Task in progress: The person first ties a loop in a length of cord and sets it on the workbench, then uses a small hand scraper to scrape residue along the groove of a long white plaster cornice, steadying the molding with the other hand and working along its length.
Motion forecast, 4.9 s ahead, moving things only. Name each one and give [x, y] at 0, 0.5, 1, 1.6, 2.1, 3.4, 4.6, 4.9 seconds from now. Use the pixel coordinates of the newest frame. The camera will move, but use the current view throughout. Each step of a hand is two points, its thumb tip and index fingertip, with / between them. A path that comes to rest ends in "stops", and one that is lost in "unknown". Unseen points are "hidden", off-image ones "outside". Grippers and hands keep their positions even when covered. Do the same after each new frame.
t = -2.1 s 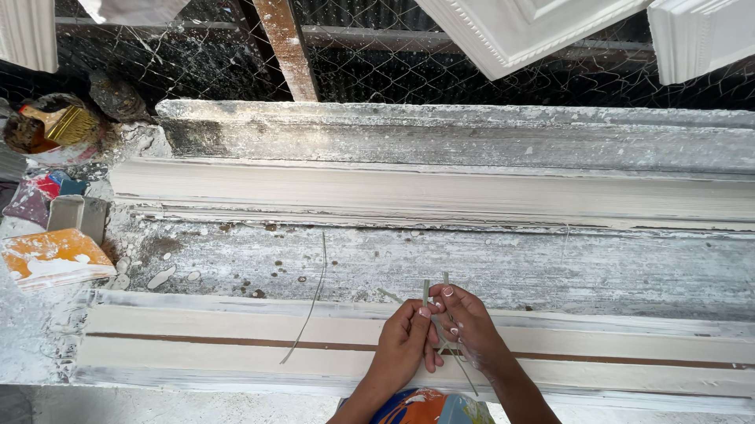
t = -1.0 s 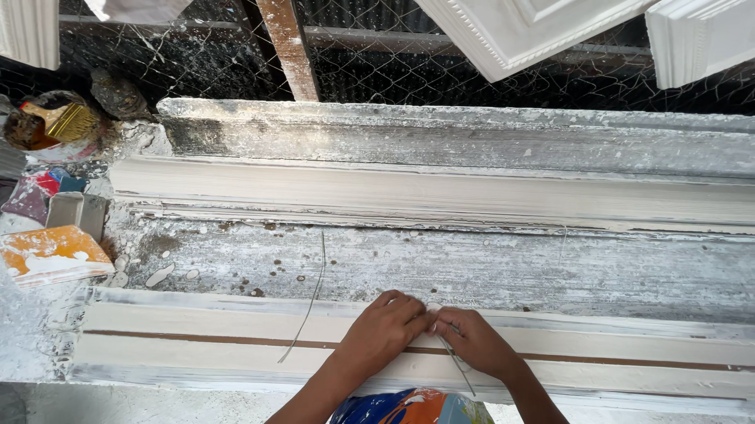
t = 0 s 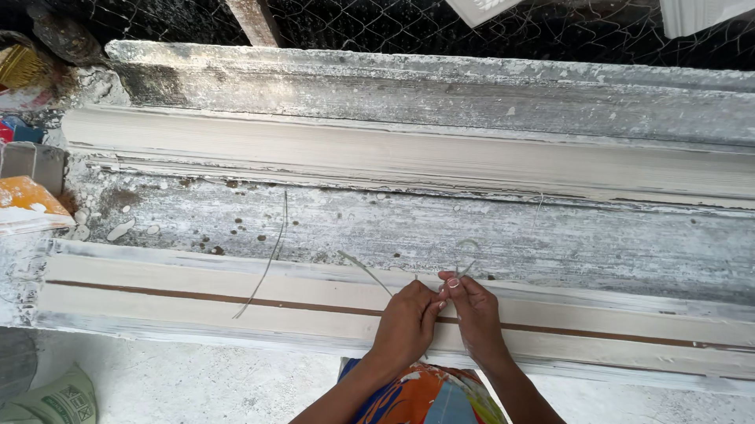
pale green cord: [462, 266] [466, 288] [482, 307] [478, 293] [483, 280] [485, 283] [484, 272] [496, 302]
left hand: [441, 304]/[441, 303] [473, 335]/[477, 332] [469, 321]/[481, 317] [472, 277]/[470, 282] [480, 287]/[480, 278] [483, 278]/[477, 282] [474, 275]/[477, 279] [479, 301]/[462, 323]
right hand: [453, 282]/[439, 286] [466, 319]/[454, 317] [474, 316]/[475, 312] [481, 289]/[490, 283] [482, 282]/[488, 277] [486, 282]/[484, 278] [493, 282]/[480, 279] [517, 300]/[489, 299]

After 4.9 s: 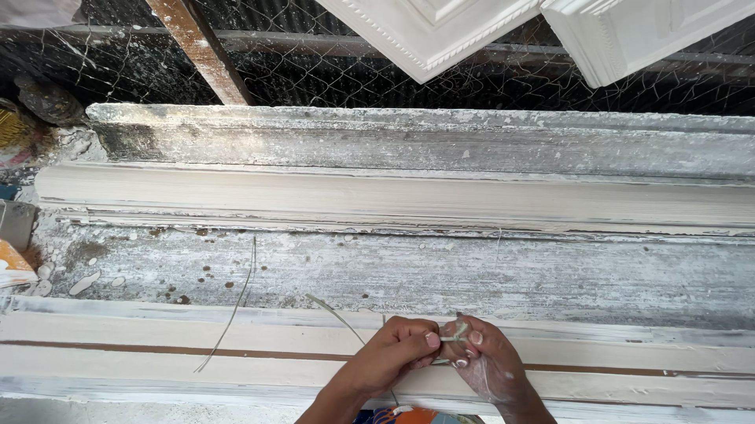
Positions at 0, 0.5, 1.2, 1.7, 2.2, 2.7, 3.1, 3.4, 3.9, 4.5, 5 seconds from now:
pale green cord: [454, 337] [428, 310] [424, 319] [455, 331] [423, 317] [448, 330] [416, 326] [444, 334] [414, 327] [406, 339] [390, 360]
left hand: [435, 337]/[420, 361] [413, 311]/[425, 298] [406, 293]/[419, 293] [453, 357]/[451, 360] [395, 297]/[407, 293] [446, 352]/[435, 356] [406, 291]/[397, 280] [424, 352]/[441, 362] [406, 304]/[399, 306] [389, 354]/[390, 362] [348, 350]/[361, 334]
right hand: [476, 334]/[450, 335] [472, 309]/[463, 311] [453, 340]/[460, 345] [484, 315]/[484, 317] [456, 319]/[461, 322] [472, 319]/[474, 321] [444, 346]/[453, 346] [468, 313]/[468, 318] [432, 340]/[438, 340] [432, 324]/[430, 328] [406, 322]/[401, 307]

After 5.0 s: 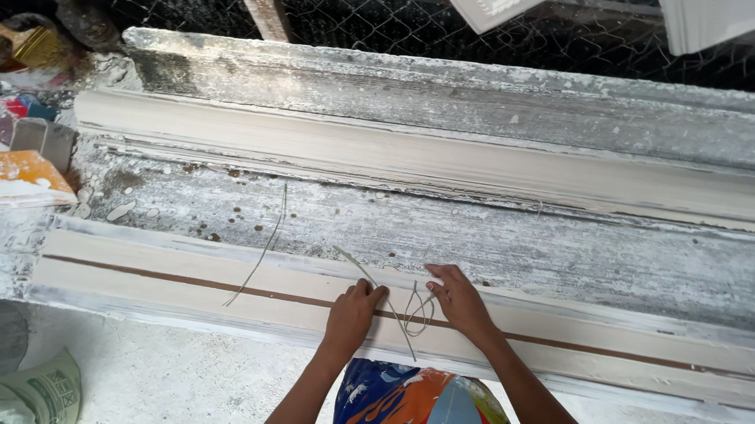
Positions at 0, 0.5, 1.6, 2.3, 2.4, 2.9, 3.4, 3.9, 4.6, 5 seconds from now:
pale green cord: [385, 297] [363, 269] [164, 291] [153, 278] [163, 289] [233, 247] [222, 228] [160, 220] [111, 255] [30, 253]
left hand: [369, 304]/[383, 291] [374, 286]/[376, 274] [355, 290]/[359, 297] [322, 281]/[340, 265] [330, 292]/[342, 281] [333, 253]/[341, 255] [340, 267]/[344, 265] [334, 288]/[338, 274] [342, 286]/[347, 287] [342, 263]/[348, 270]
right hand: [430, 285]/[427, 270] [408, 299]/[400, 291] [379, 257]/[360, 252] [358, 279]/[359, 287] [354, 289]/[356, 298] [382, 261]/[376, 242] [355, 253]/[345, 247] [362, 264]/[356, 262] [365, 287]/[363, 281] [346, 276]/[349, 266]

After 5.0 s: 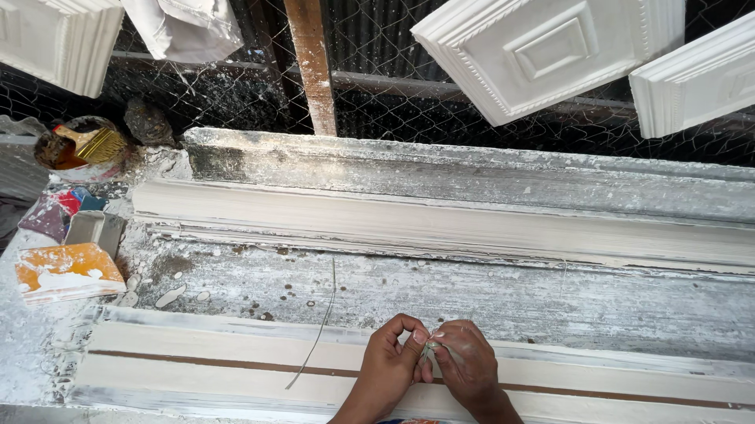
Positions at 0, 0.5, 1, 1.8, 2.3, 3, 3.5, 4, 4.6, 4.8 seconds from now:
pale green cord: [429, 346] [444, 348] [433, 326] [439, 330] [447, 329] [452, 342] [451, 343] [479, 363] [473, 359] [466, 357]
left hand: [424, 332]/[428, 339] [432, 339]/[431, 341] [423, 335]/[427, 325] [430, 332]/[432, 336] [440, 336]/[441, 326] [437, 333]/[437, 351] [437, 349]/[445, 353] [461, 385]/[473, 390] [443, 360]/[457, 372] [458, 377]/[455, 376]
right hand: [432, 344]/[439, 335] [438, 347]/[451, 341] [438, 331]/[434, 323] [439, 335]/[437, 330] [447, 332]/[443, 329] [461, 332]/[450, 343] [460, 334]/[441, 330] [474, 314]/[459, 316] [473, 327]/[474, 325] [480, 324]/[476, 326]

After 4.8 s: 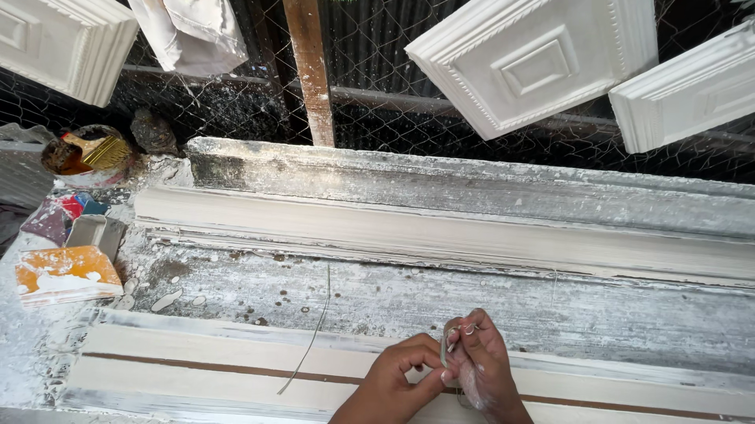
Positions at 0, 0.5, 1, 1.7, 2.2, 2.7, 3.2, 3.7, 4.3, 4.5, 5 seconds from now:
pale green cord: [446, 344] [425, 329] [439, 339] [457, 374] [471, 385] stops
pale green cord: [319, 329] [319, 329] [319, 329] [319, 329] [319, 329] [312, 358] [440, 365] [429, 327] [419, 319] [416, 334] [436, 342]
left hand: [446, 377]/[444, 377] [399, 322]/[407, 327] [428, 356]/[420, 357] [437, 386]/[433, 392] [408, 353]/[407, 348] [361, 329]/[363, 323] [417, 385]/[443, 378] [425, 348]/[431, 358] [418, 347]/[412, 358] [402, 348]/[412, 320] [402, 343]/[405, 340]
right hand: [469, 327]/[465, 329] [454, 339]/[456, 339] [453, 328]/[451, 329] [480, 371]/[479, 369] [472, 365]/[484, 345] [434, 354]/[429, 342] [462, 307]/[452, 310] [443, 313]/[423, 321] [426, 327]/[412, 330] [418, 346]/[411, 351] [465, 332]/[449, 317]

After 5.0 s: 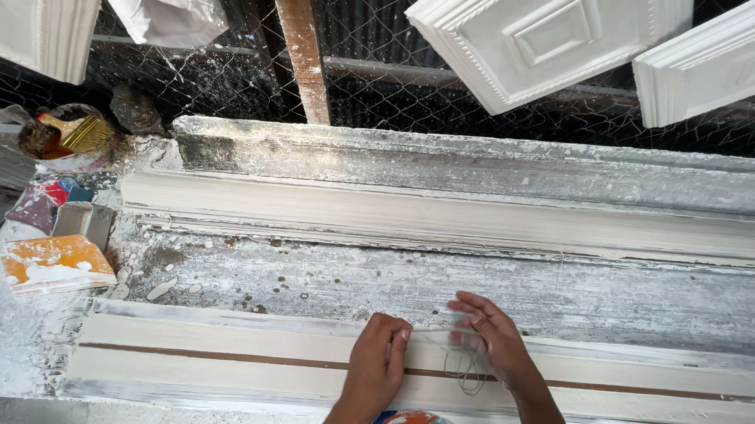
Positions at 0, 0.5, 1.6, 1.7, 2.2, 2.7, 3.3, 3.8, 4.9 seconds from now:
pale green cord: [439, 334] [473, 312] [474, 320] [469, 322] [491, 319] [501, 313] [480, 316] [473, 331] [489, 332]
left hand: [403, 335]/[407, 331] [456, 345]/[455, 347] [458, 319]/[465, 321] [460, 309]/[461, 315] [482, 305]/[478, 308] [490, 322]/[493, 311] [466, 319]/[473, 321] [466, 336]/[468, 335] [472, 339]/[477, 337]
right hand: [468, 320]/[452, 303] [458, 329]/[443, 326] [465, 322]/[464, 322] [468, 316]/[469, 314] [487, 318]/[491, 310] [489, 313]/[494, 310] [478, 317]/[474, 311] [468, 338]/[467, 332] [482, 335]/[473, 313]

